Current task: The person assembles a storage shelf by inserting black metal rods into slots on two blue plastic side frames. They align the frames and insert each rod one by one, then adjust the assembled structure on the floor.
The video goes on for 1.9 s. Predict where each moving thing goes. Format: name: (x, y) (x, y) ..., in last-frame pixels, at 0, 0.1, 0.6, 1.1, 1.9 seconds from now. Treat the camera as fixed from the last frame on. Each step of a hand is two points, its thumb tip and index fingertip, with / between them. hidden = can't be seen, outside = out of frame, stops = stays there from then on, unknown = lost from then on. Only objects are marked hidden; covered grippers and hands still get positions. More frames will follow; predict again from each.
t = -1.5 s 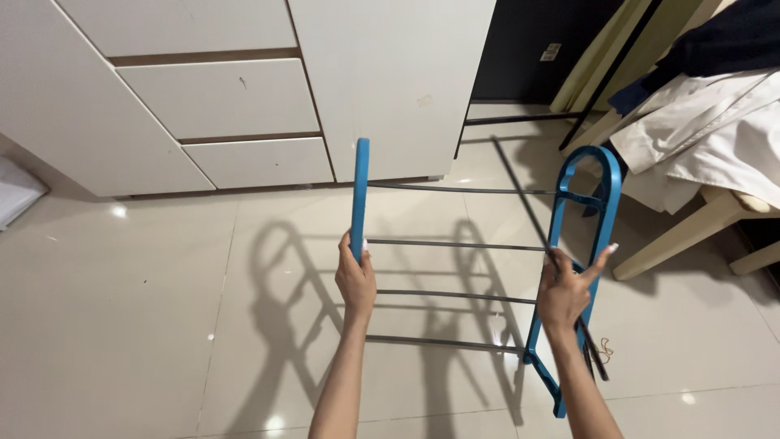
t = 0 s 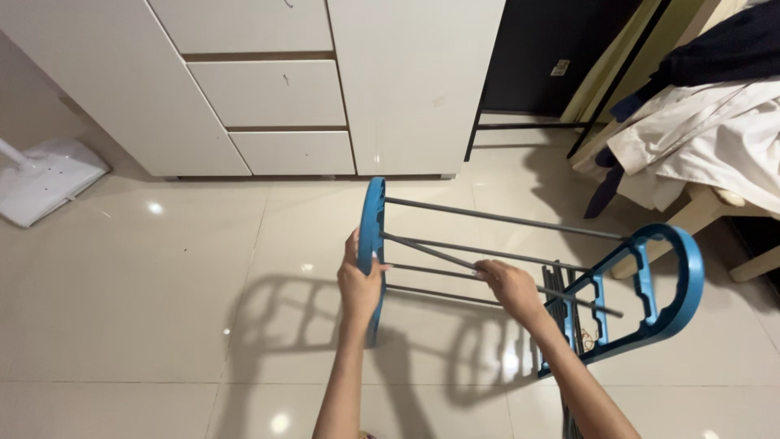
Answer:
partly assembled shelf with blue side frames: (506, 268) (510, 272) (509, 277) (515, 279) (522, 278)
black metal rod: (502, 274) (505, 272) (513, 283) (518, 274) (523, 276)
left hand: (373, 255)/(365, 229) (379, 260)/(369, 232) (376, 263)/(369, 231) (377, 265)/(375, 247) (380, 235)/(389, 210)

